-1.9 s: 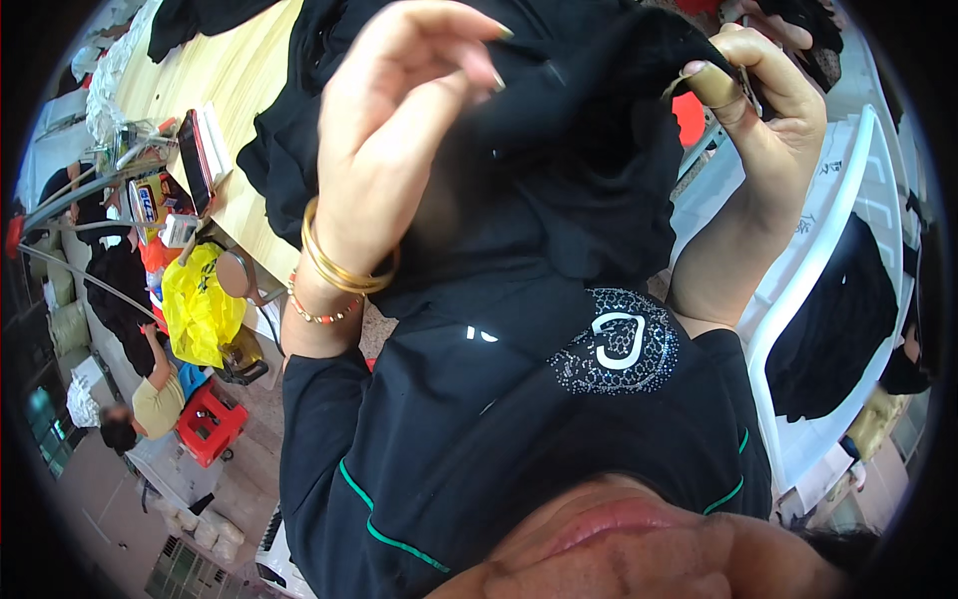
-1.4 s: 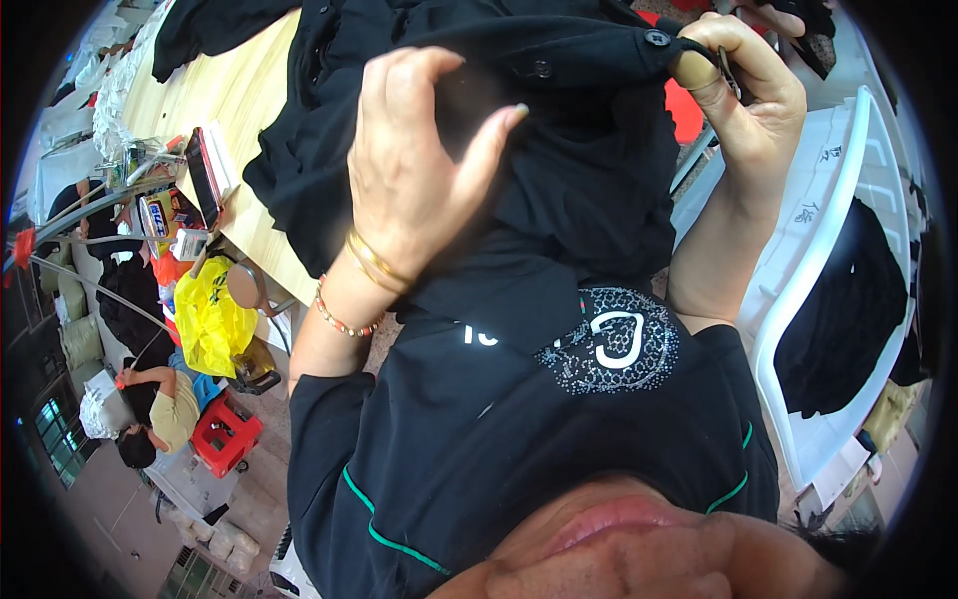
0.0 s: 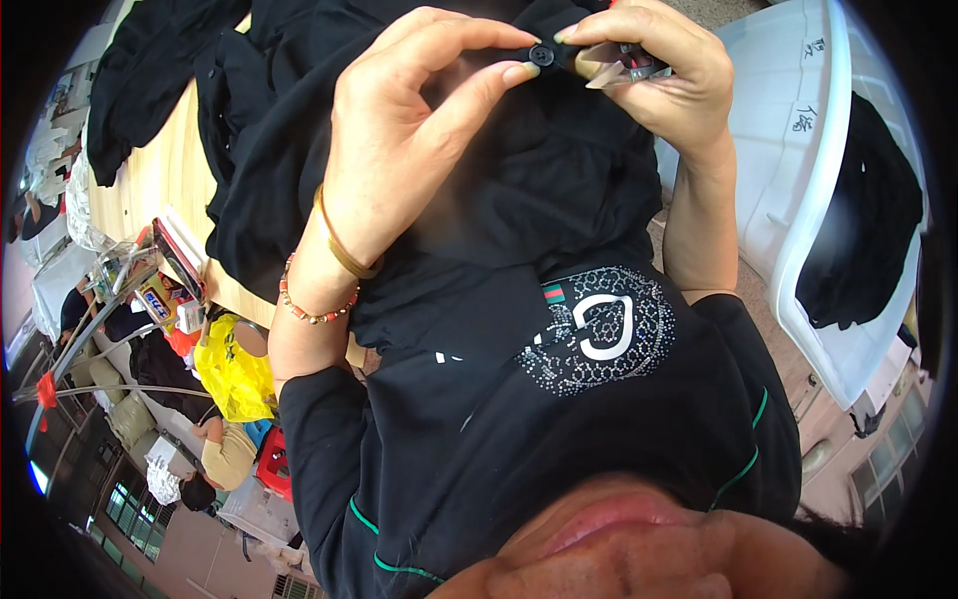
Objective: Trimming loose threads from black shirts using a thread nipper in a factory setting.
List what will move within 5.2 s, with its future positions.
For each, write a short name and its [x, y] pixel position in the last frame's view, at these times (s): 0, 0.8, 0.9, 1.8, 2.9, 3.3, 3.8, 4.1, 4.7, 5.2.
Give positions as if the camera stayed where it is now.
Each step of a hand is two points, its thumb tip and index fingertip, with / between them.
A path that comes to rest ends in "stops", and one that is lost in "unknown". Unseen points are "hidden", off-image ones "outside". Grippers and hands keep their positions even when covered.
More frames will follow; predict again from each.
metal thread nipper: [624, 67] [587, 55] [585, 56] [579, 61] [579, 60] [576, 31] [586, 3] [505, 28] [453, 42] [468, 16]
black button-up shirt: [516, 150] [506, 156] [506, 157] [508, 163] [503, 162] [494, 154] [477, 143] [466, 147] [461, 150] [467, 146]
left hand: [509, 76]/[522, 40] [507, 83]/[518, 54] [507, 84]/[517, 55] [514, 85]/[524, 59] [511, 84]/[526, 59] [487, 64]/[486, 7] [428, 62]/[423, 25] [425, 65]/[408, 29] [413, 61]/[407, 45] [433, 57]/[411, 46]
right hand: [577, 60]/[580, 23] [580, 80]/[550, 18] [578, 81]/[548, 19] [579, 83]/[549, 26] [576, 80]/[546, 28] [560, 40]/outside [565, 15]/outside [494, 43]/outside [440, 50]/[419, 1] [473, 26]/outside

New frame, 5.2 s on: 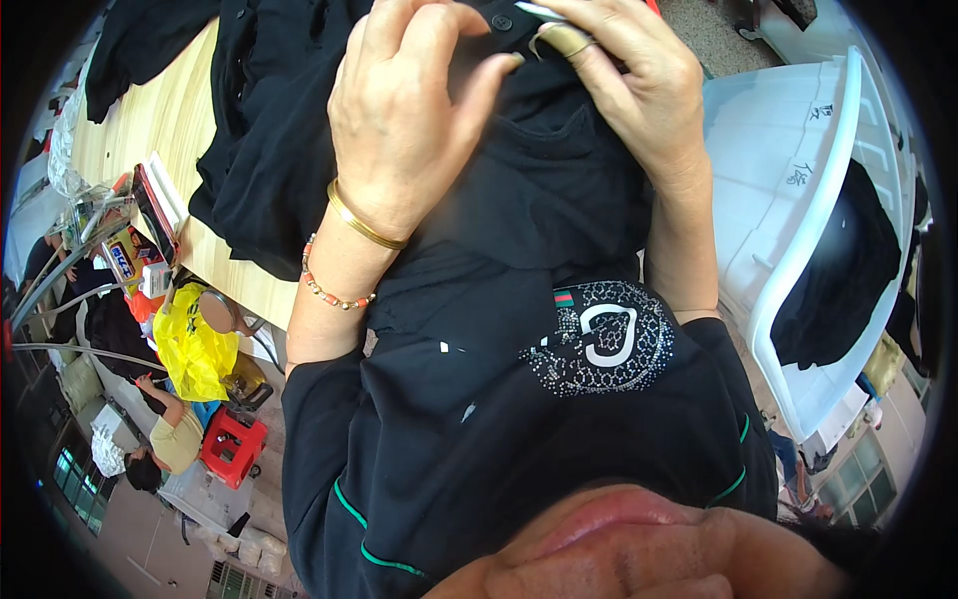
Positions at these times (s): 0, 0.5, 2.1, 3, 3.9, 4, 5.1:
metal thread nipper: [557, 18] [569, 23] [408, 77] [610, 15] [718, 32] [716, 33] [699, 54]
black button-up shirt: [516, 142] [487, 125] [386, 196] [439, 112] hidden hidden [443, 72]
left hand: [505, 46]/[489, 29] [426, 26]/[436, 2] [321, 93]/[351, 91] [463, 214]/[470, 188] unknown
right hand: [557, 29]/outside [542, 33]/outside [411, 94]/[373, 42] outside [704, 31]/[708, 4] [701, 32]/[706, 5] [667, 50]/[677, 8]

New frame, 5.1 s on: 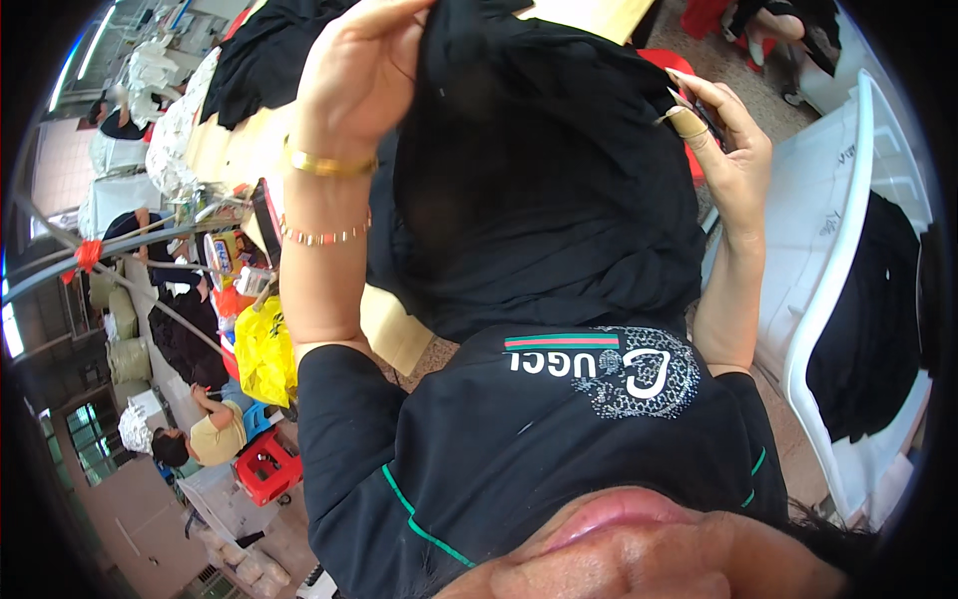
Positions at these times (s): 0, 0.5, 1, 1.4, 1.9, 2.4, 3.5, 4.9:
metal thread nipper: [699, 114] [632, 116] [627, 152] [614, 152] [629, 159] [662, 124] [598, 132] [609, 151]
black button-up shirt: [516, 142] [567, 211] [558, 212] [549, 211] [552, 216] [543, 211] [508, 227] [520, 239]
left hand: outside [567, 177]/[575, 120] [548, 132]/[563, 120] [530, 127]/[548, 112] [538, 133]/[557, 122] [499, 160]/[519, 139] [453, 178]/[473, 144] [511, 173]/[521, 157]
right hand: [674, 116]/[679, 79] [602, 124]/[603, 83] [609, 165]/[598, 118] [599, 164]/[585, 121] [606, 166]/[598, 136] [633, 126]/[628, 95] [579, 142]/[567, 92] [572, 166]/[577, 163]

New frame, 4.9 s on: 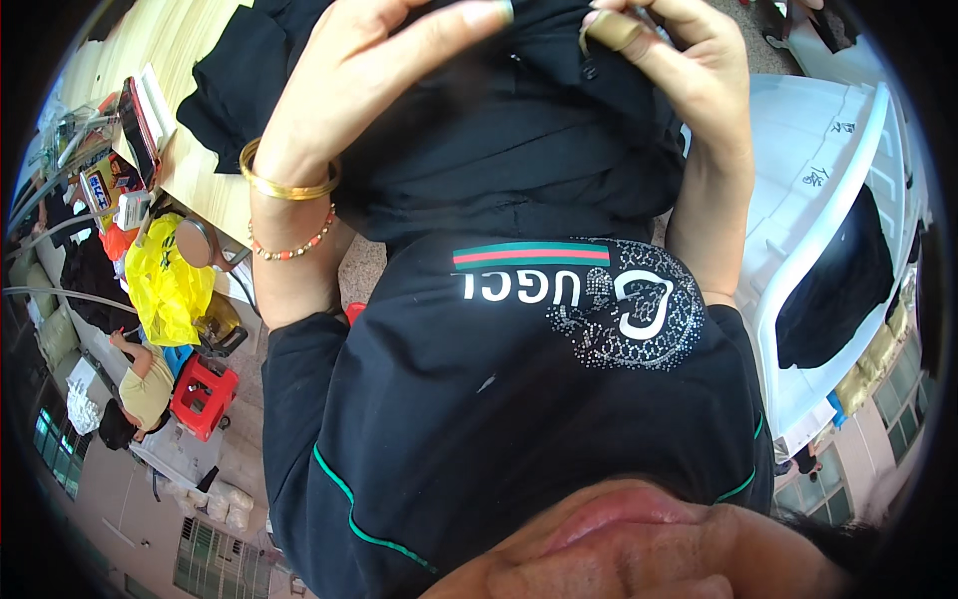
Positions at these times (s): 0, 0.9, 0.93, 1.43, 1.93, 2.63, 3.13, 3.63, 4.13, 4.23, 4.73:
metal thread nipper: [647, 21] [573, 55] [573, 57] [565, 58] [553, 62] [653, 27] [655, 72] hidden hidden hidden [560, 20]
black button-up shirt: [494, 112] [481, 131] [481, 130] [484, 144] [484, 148] [552, 133] [533, 108] [526, 88] [517, 79] [517, 79] [497, 111]
left hand: [503, 12]/outside outside/[524, 3] outside/[524, 2] outside/[506, 8] outside/[490, 11] [508, 109]/[495, 76] [465, 24]/outside [426, 23]/outside [460, 12]/outside outside outside
right hand: [584, 24]/[594, 22] [573, 85]/[549, 14] [572, 87]/[547, 17] [573, 85]/[548, 25] [568, 88]/[541, 32] [628, 38]/outside [616, 81]/[640, 57] outside outside outside [564, 44]/outside

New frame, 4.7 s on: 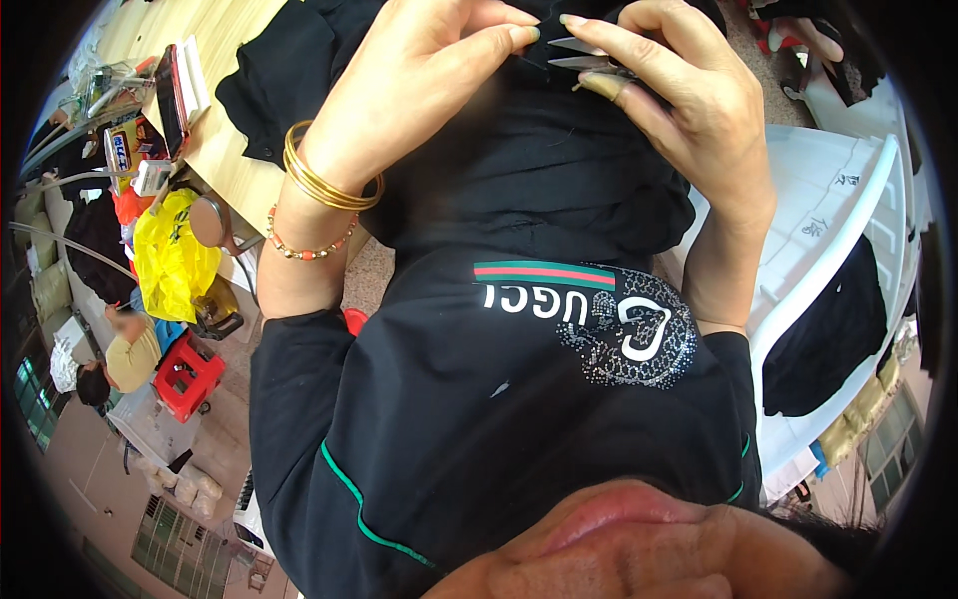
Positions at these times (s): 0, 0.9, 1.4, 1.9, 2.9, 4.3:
metal thread nipper: [599, 60] [584, 47] [808, 135] [809, 148] [745, 110] [688, 99]
black button-up shirt: [524, 135] [530, 132] [505, 21] outside outside outside
black button-up shirt: hidden hidden hidden hidden [568, 56] [558, 129]
left hand: [529, 26]/outside [528, 24]/outside outside unknown
right hand: [599, 81]/[587, 17] [597, 70]/[576, 20] [764, 114]/[783, 75] [786, 130]/[801, 103] [715, 91]/[724, 62] [666, 107]/[681, 53]

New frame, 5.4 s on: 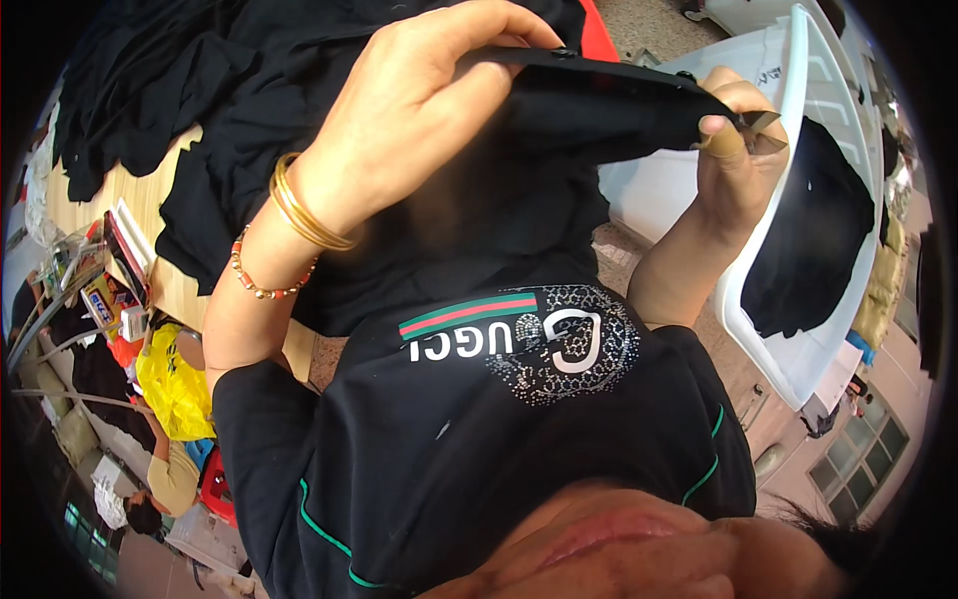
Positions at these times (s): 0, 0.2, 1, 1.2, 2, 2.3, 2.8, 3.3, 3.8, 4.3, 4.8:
metal thread nipper: [756, 130] [726, 116] [582, 89] [609, 79] [558, 69] [543, 71] [586, 111] [532, 114] [489, 121] stops
black button-up shirt: [501, 165] [500, 161] [487, 179] [491, 176] [472, 170] [469, 175] [469, 196] [460, 210] stops
left hand: [503, 68]/[544, 47] [513, 72]/[545, 52] [502, 89]/[531, 65] [509, 82]/[535, 65] [459, 60]/[482, 44] [461, 63]/[484, 48] [424, 108]/[436, 98] [413, 119]/[411, 109] stops
right hand: [689, 116]/[697, 111] [679, 101]/[688, 90] [566, 100]/[562, 49] [567, 85]/[568, 34] [540, 93]/[528, 38] [531, 89]/[516, 41] [551, 130]/[554, 109] [521, 148]/[505, 90] [486, 140]/[479, 87] [481, 139]/[472, 90] [482, 138]/[470, 90]

